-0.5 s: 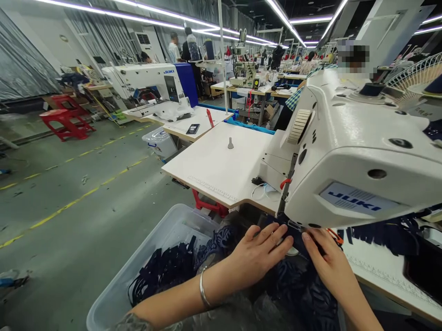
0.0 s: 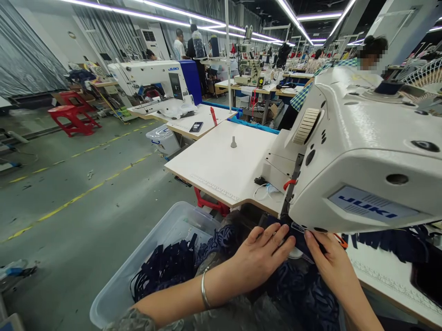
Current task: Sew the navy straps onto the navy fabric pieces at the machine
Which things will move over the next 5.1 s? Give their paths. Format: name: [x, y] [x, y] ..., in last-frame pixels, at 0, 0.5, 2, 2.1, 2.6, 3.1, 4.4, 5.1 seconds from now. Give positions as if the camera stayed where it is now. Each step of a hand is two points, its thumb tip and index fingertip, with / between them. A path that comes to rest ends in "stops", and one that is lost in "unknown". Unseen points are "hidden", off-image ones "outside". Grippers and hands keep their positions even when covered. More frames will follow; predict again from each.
navy leaf-patterned garment piece: [296, 274] [294, 273] [292, 269] [295, 279] [296, 272] [297, 271] [302, 283] [302, 280]
navy strap with metal slider: hidden hidden hidden hidden hidden hidden [391, 252] [317, 236]
left hand: [282, 255]/[292, 241] [283, 257]/[290, 241] [265, 242]/[283, 237] [279, 259]/[300, 254] [276, 250]/[293, 240] [280, 250]/[294, 239] [283, 258]/[287, 255] [293, 263]/[302, 255]
right hand: [306, 236]/[299, 232] [305, 237]/[299, 233] [298, 240]/[298, 240] [301, 240]/[301, 239] [305, 232]/[309, 234] [306, 233]/[309, 237] [393, 253]/[385, 256] [318, 230]/[322, 235]

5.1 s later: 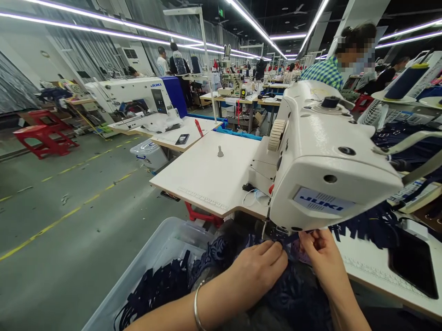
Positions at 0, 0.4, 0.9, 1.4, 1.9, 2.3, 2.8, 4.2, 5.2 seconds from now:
navy leaf-patterned garment piece: [290, 283] [286, 283] [287, 281] [288, 284] [295, 284] [298, 281] [299, 281] [295, 273] [292, 283]
navy strap with metal slider: [301, 236] [291, 237] [289, 237] hidden hidden hidden hidden hidden hidden
left hand: [279, 267]/[288, 258] [278, 266]/[288, 259] [274, 267]/[287, 258] [278, 264]/[289, 255] [280, 266]/[290, 254] [288, 263]/[290, 245] [292, 262]/[290, 242] [291, 262]/[287, 244] [287, 259]/[289, 250]
right hand: [301, 230]/[306, 234] [290, 233]/[293, 234] [290, 232]/[292, 233] [290, 233]/[293, 231] [290, 232]/[289, 230] [286, 217]/[288, 208] [290, 209]/[293, 202] unknown

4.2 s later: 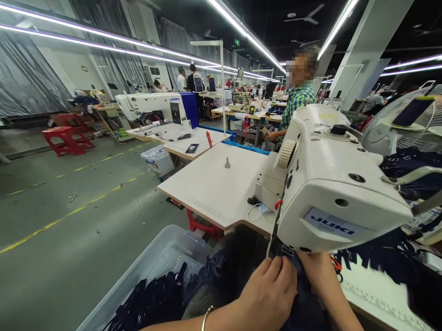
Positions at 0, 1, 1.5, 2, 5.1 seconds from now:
navy leaf-patterned garment piece: [304, 302] [300, 314] [296, 326] [288, 327] hidden
navy strap with metal slider: hidden hidden [317, 275] [306, 270] hidden
left hand: [299, 289]/[295, 267] [295, 284]/[297, 274] [292, 287]/[295, 282] [285, 287]/[292, 278] [258, 304]/[245, 307]

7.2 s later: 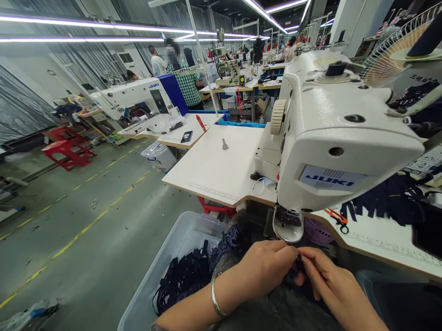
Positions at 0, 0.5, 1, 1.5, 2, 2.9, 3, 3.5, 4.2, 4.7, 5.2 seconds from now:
navy leaf-patterned garment piece: [298, 276] [303, 279] [299, 281] [295, 269] [300, 279] [300, 278] [299, 275] [300, 269] [310, 261] [309, 259] [308, 262]
navy strap with metal slider: [299, 260] [307, 266] [302, 260] [301, 252] [330, 262] [332, 263] [326, 252] [311, 221] hidden hidden hidden
left hand: [292, 259]/[291, 266] [299, 279]/[300, 278] [302, 280]/[296, 268] [303, 265]/[293, 257] [301, 264]/[299, 262] [302, 264]/[292, 260] [299, 258]/[288, 254] [285, 251]/[294, 239] [296, 244]/[298, 227] [295, 243]/[296, 226] [285, 244]/[298, 241]

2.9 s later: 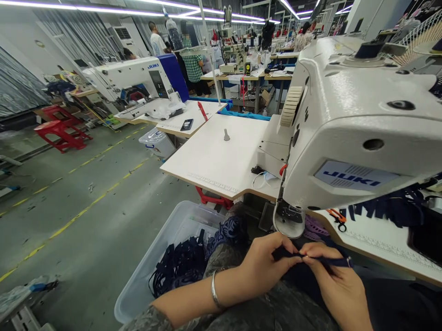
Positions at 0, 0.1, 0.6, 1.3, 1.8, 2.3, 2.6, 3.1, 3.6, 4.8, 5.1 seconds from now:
navy leaf-patterned garment piece: [298, 274] [296, 270] [299, 265] [308, 258] [308, 255] [306, 258] [306, 260] [304, 260] [307, 261] [298, 260] [300, 262]
navy strap with metal slider: [331, 261] [326, 250] [312, 219] hidden hidden hidden hidden hidden hidden hidden hidden
left hand: [301, 260]/[291, 256] [299, 254]/[287, 250] [284, 247]/[295, 236] [296, 241]/[299, 224] [294, 239]/[297, 223] [284, 239]/[298, 237] [285, 238]/[302, 234] [292, 239]/[299, 229] [294, 236]/[298, 219] [294, 237]/[292, 216] [295, 237]/[294, 217]
right hand: [305, 255]/[307, 257] [303, 247]/[302, 246] [297, 224]/[301, 217] [303, 206]/[299, 203] [301, 203]/[298, 201] [306, 214]/[304, 217] [305, 214]/[305, 216] [302, 210]/[301, 208] [301, 205]/[294, 201] [299, 208]/[297, 208] [308, 213]/[308, 210]

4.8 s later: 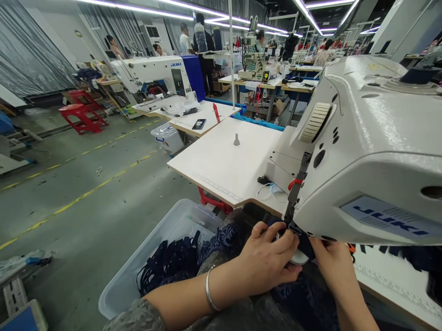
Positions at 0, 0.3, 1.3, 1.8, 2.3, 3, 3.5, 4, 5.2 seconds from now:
navy leaf-patterned garment piece: [300, 290] [302, 292] [250, 248] [295, 274] [295, 275] [289, 287] [305, 293] [306, 287] [301, 281]
left hand: [299, 262]/[299, 238] [300, 262]/[301, 240] [208, 213]/[216, 210] [288, 283]/[277, 271] [289, 294]/[280, 279] [289, 254]/[295, 249] [294, 262]/[307, 256] [290, 254]/[301, 242] [289, 250]/[300, 237]
right hand: [307, 230]/[304, 229] [316, 237]/[316, 232] unknown

